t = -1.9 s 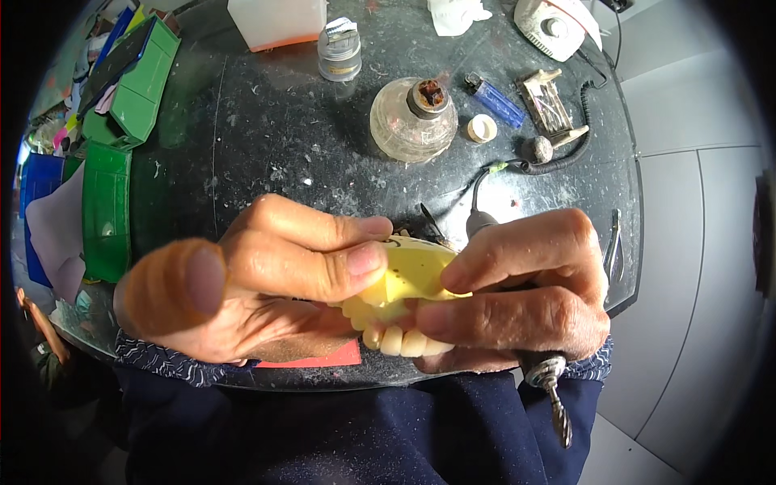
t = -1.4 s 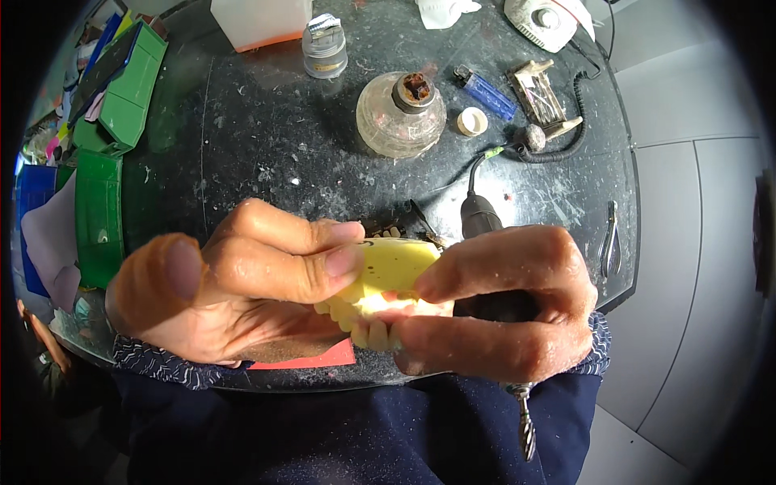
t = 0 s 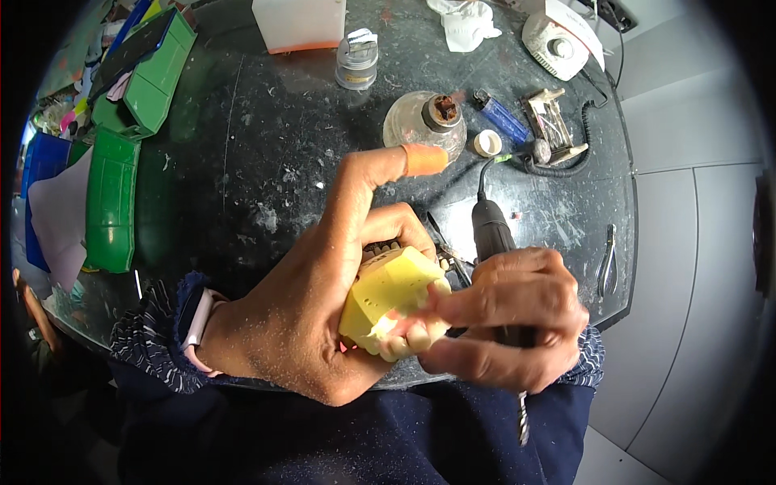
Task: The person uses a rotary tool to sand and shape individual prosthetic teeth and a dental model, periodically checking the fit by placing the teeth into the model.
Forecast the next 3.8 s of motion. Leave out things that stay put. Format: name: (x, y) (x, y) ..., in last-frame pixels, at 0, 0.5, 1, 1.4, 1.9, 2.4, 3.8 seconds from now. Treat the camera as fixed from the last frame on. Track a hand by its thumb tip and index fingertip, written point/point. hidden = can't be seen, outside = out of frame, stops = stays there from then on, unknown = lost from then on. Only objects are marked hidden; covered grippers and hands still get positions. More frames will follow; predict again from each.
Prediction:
yellow dental model with front teeth in pink wax: (393, 301) (387, 304) (391, 295) (394, 293) (391, 302) (391, 307) (377, 244)
black corded rotary tool with metal bur: (506, 297) (500, 301) (503, 289) (497, 292) (489, 292) (493, 296) (530, 304)
left hand: (434, 325)/(419, 146) (393, 310)/(382, 126) (411, 313)/(377, 133) (429, 294)/(379, 128) (426, 299)/(388, 137) (420, 304)/(385, 136) (393, 322)/(350, 125)
right hand: (427, 329)/(433, 338) (423, 331)/(417, 345) (400, 332)/(408, 344) (400, 331)/(408, 342) (403, 319)/(395, 337) (394, 309)/(375, 340) (417, 314)/(434, 262)

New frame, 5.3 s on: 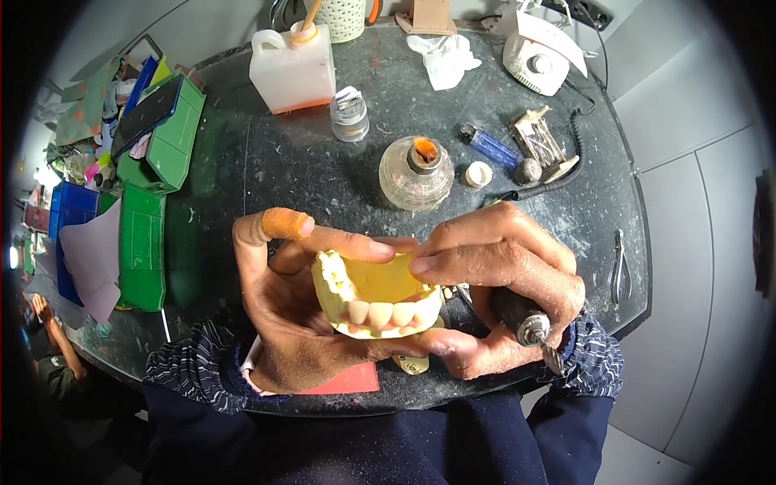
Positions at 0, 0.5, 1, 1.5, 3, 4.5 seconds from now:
yellow dental model with front teeth in pink wax: (378, 292) (377, 291) (383, 285) (390, 279) (355, 356) (356, 349)
black corded rotary tool with metal bur: (515, 309) (519, 313) (522, 313) (525, 312) (474, 345) (474, 338)
small ivory prosthetic tooth: (404, 314) (397, 319) (401, 302) (400, 295) (362, 393) (362, 382)
left hand: (420, 352)/(312, 217) (422, 349)/(322, 219) (416, 365)/(321, 202) (411, 358)/(311, 198) (342, 377)/(429, 244) (386, 336)/(423, 232)
right hand: (418, 344)/(425, 274) (418, 348)/(426, 279) (418, 337)/(431, 277) (440, 311)/(429, 275) (410, 386)/(385, 313) (410, 379)/(383, 312)

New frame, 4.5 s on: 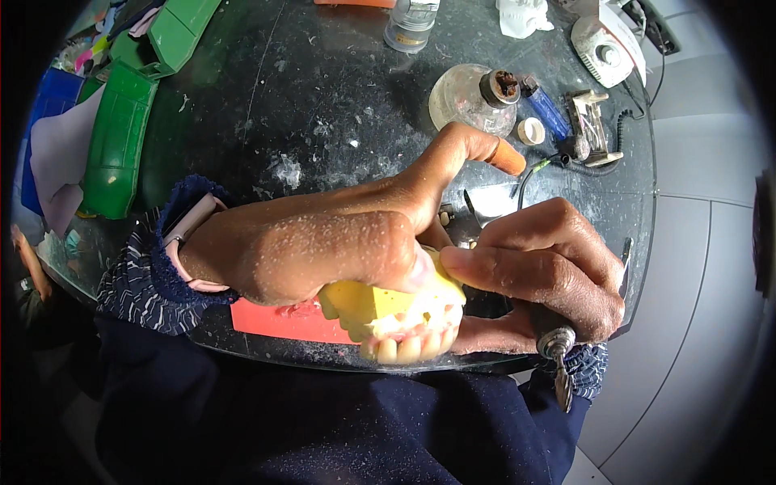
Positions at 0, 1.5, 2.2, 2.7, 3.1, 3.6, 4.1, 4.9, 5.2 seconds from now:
yellow dental model with front teeth in pink wax: (398, 309) (319, 140) (319, 95) stops
black corded rotary tool with metal bur: (544, 315) (561, 311) (574, 311) (584, 317) (548, 291) (523, 283) (522, 282) (517, 279) (515, 280)
small ivory prosthetic tooth: (387, 352) hidden (473, 252) (491, 271) (467, 330) (444, 318) (455, 317) (460, 311) (450, 310)
left hand: (469, 300)/(483, 171) (343, 194)/(368, 110) (310, 77)/outside (521, 286)/(404, 6) (414, 335)/(468, 312) (400, 303)/(442, 306) (431, 304)/(445, 295) (443, 324)/(451, 289) (434, 304)/(454, 285)
right hand: (439, 350)/(445, 260) (486, 264)/(508, 278) (464, 275)/(547, 263) (486, 297)/(522, 269) (428, 360)/(532, 285) (438, 315)/(520, 270) (438, 311)/(519, 266) (443, 303)/(519, 261) (453, 309)/(517, 260)

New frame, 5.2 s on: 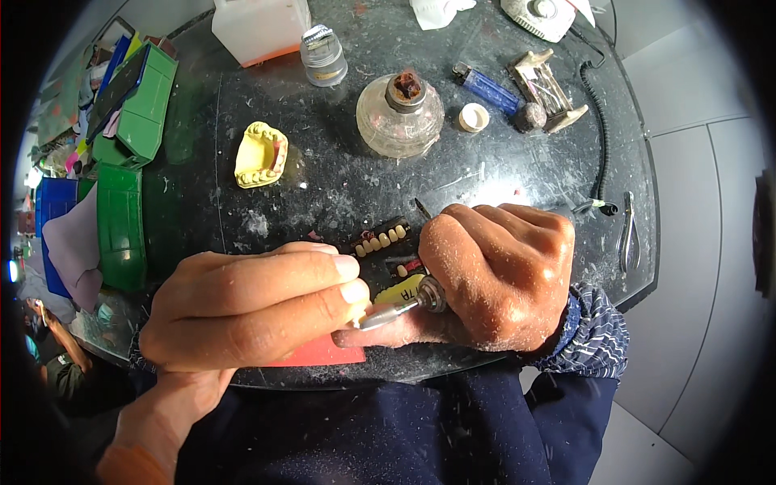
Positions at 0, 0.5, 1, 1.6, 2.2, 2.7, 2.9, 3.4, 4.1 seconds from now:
yellow dental model with front teeth in pink wax: (259, 155) (259, 155) (259, 155) (259, 155) (259, 155) (259, 167) (279, 175) (377, 280) (374, 284)
black corded rotary tool with metal bur: (463, 279) (463, 273) (473, 285) (510, 299) (492, 299) (492, 292) (497, 294) (527, 300) (520, 302)
small ivory prosthetic tooth: (356, 321) (361, 315) (357, 311) (335, 266) hidden hidden hidden (390, 336) (384, 329)
left hand: (346, 317)/(350, 300) (328, 347)/(343, 295) (321, 325)/(343, 288) (347, 257)/(182, 94) (226, 155)/(172, 14) (270, 166)/(289, 58) (286, 176)/(245, 53) (360, 285)/(221, 196) (379, 328)/(151, 317)
right hand: (412, 316)/(450, 260) (408, 312)/(450, 255) (381, 328)/(441, 255) (409, 319)/(373, 293) (422, 284)/(388, 247) (421, 273)/(394, 245) (418, 272)/(401, 250) (391, 335)/(373, 357) (390, 341)/(378, 340)

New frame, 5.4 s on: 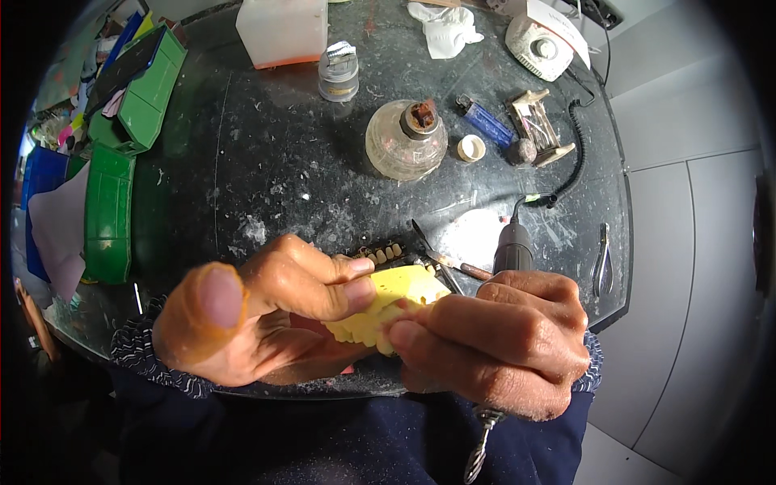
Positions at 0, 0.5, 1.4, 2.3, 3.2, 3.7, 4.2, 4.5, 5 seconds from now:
yellow dental model with front teeth in pink wax: (388, 306) (380, 316) (386, 294) (375, 298) (379, 298) (378, 314) (385, 320) stops
black corded rotary tool with metal bur: (504, 327) (506, 335) (493, 318) (485, 313) (498, 317) (487, 313) (491, 318) stops
small ivory prosthetic tooth: hidden (373, 354) hidden hidden hidden hidden hidden (380, 367) (375, 371)
left hand: (382, 339)/(267, 222) (383, 347)/(115, 261) (385, 331)/(193, 284) (377, 336)/(169, 249) (394, 329)/(172, 230) (394, 348)/(175, 266) (396, 354)/(148, 298) (379, 332)/(180, 335) (378, 326)/(160, 365)
right hand: (386, 353)/(400, 328) (377, 361)/(402, 327) (387, 334)/(390, 337) (387, 334)/(393, 325) (390, 331)/(388, 321) (383, 345)/(393, 338) (380, 355)/(389, 355) (371, 352)/(394, 350) (359, 352)/(413, 343)

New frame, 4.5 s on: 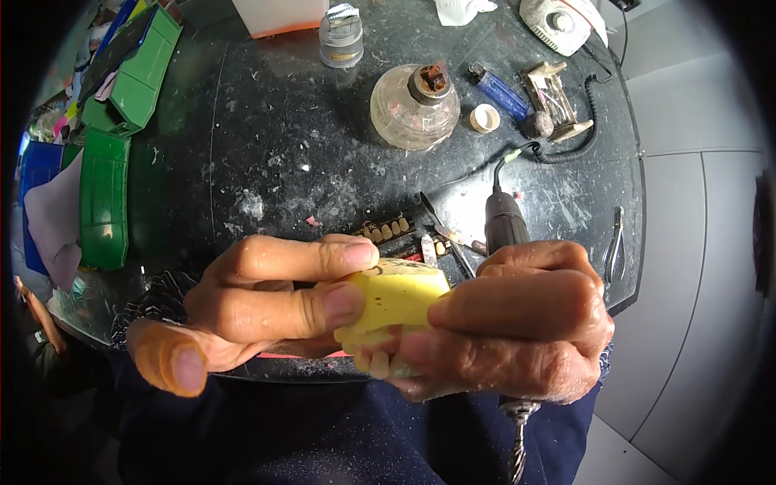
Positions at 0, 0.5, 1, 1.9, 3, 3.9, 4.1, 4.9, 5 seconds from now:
yellow dental model with front teeth in pink wax: (393, 313) (391, 310) (386, 300) (377, 283) (368, 274) (377, 289) (375, 292) (368, 293) (365, 293)
black corded rotary tool with metal bur: (513, 306) (512, 303) (501, 312) (501, 299) (496, 284) (506, 306) (503, 298) (491, 298) (488, 298)
left hand: (381, 319)/(152, 330) (380, 313)/(134, 364) (375, 321)/(155, 368) (368, 317)/(169, 387) (369, 264)/(258, 79) (369, 263)/(286, 97) (370, 262)/(279, 100) (364, 287)/(274, 98) (368, 288)/(273, 98)
right hand: (371, 342)/(397, 345) (359, 341)/(418, 336) (376, 354)/(396, 336) (374, 332)/(399, 319) (390, 268)/(413, 210) (422, 282)/(405, 234) (417, 276)/(402, 230) (404, 280)/(387, 237) (397, 279)/(382, 240)

